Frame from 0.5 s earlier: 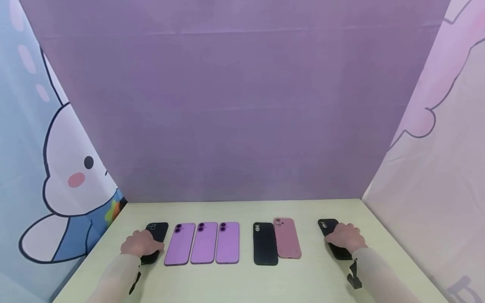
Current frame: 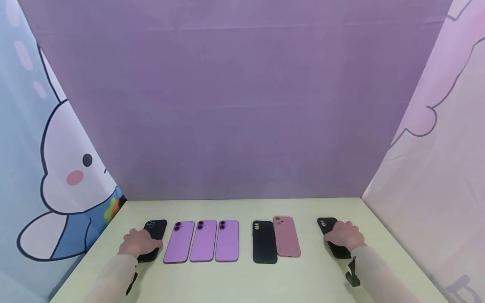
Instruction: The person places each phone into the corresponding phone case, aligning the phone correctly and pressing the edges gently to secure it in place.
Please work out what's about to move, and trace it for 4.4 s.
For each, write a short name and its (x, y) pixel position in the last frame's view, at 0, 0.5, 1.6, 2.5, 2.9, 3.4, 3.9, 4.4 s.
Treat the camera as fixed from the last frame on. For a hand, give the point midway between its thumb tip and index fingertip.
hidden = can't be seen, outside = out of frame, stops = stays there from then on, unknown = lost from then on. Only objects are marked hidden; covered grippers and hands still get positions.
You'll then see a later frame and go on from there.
purple phone: (179, 242) (179, 242) (179, 242) (179, 241) (180, 240) (180, 240) (184, 237) (194, 237)
black phone case: (335, 237) (335, 238) (335, 238) (335, 238) (334, 238) (332, 240) (326, 238) (317, 236)
right hand: (331, 236) (330, 237) (330, 236) (330, 237) (329, 238) (328, 238) (321, 237) (313, 237)

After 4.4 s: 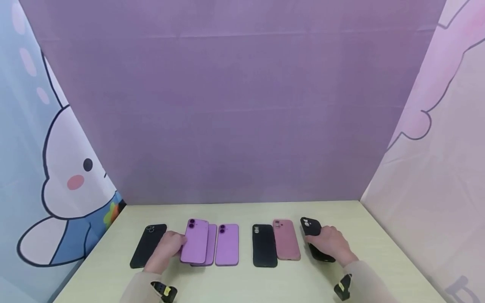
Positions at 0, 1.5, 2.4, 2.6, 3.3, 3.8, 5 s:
purple phone: (195, 241) (219, 234) (231, 232) (233, 232) (238, 231) (240, 231) (243, 233)
black phone case: (317, 239) (289, 235) (277, 234) (275, 234) (264, 231) (258, 230) (257, 231)
left hand: (184, 240) (207, 234) (220, 232) (220, 231) (225, 230) (229, 230) (233, 231)
right hand: (313, 239) (283, 237) (270, 228) (268, 228) (258, 233) (253, 231) (252, 229)

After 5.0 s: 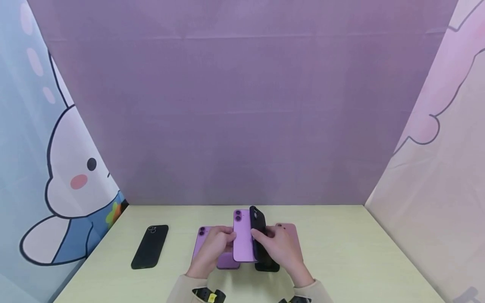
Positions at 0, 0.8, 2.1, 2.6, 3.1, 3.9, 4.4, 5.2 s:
black phone case: (259, 235) (257, 235) (253, 236) (252, 236) (251, 236) (251, 237) (250, 238) (241, 227)
left hand: (235, 234) (235, 234) (237, 235) (237, 235) (240, 235) (240, 232) (242, 232) (233, 224)
right hand: (254, 233) (258, 231) (258, 235) (257, 235) (256, 234) (256, 234) (255, 234) (252, 248)

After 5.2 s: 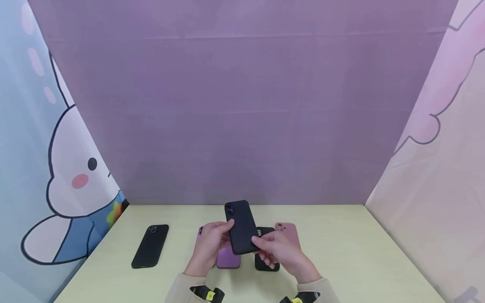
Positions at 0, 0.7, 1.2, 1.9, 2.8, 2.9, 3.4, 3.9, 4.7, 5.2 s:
black phone case: (242, 227) (241, 233) (240, 239) (240, 228) (241, 236) (241, 236) (242, 231) (240, 226) stops
left hand: (233, 224) (226, 221) (221, 220) stops
right hand: (252, 248) (257, 252) (257, 252) (257, 241) (262, 242) (262, 242) (265, 234) (263, 237) (263, 237) (259, 234)

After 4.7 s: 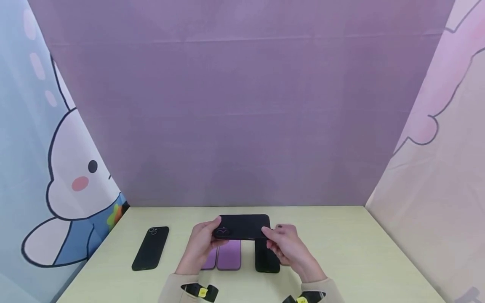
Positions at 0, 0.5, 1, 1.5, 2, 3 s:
black phone case: (242, 227) (241, 226) (245, 231) (249, 232) (254, 228) (248, 231)
left hand: (221, 221) (220, 220) (225, 222) (228, 223) (227, 229) (225, 222)
right hand: (263, 238) (260, 236) (266, 227) (271, 225) (276, 224) (273, 232)

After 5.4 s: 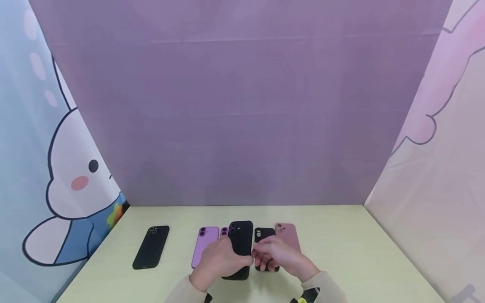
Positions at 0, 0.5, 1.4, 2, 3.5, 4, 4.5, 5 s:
black phone case: (239, 249) (219, 245) (188, 241) (181, 244) (179, 247) stops
left hand: (240, 256) (218, 251) (189, 249) (185, 251) (181, 253) (193, 245) (209, 251) (209, 250)
right hand: (251, 253) (263, 247) (277, 242) (284, 244) (290, 249) stops

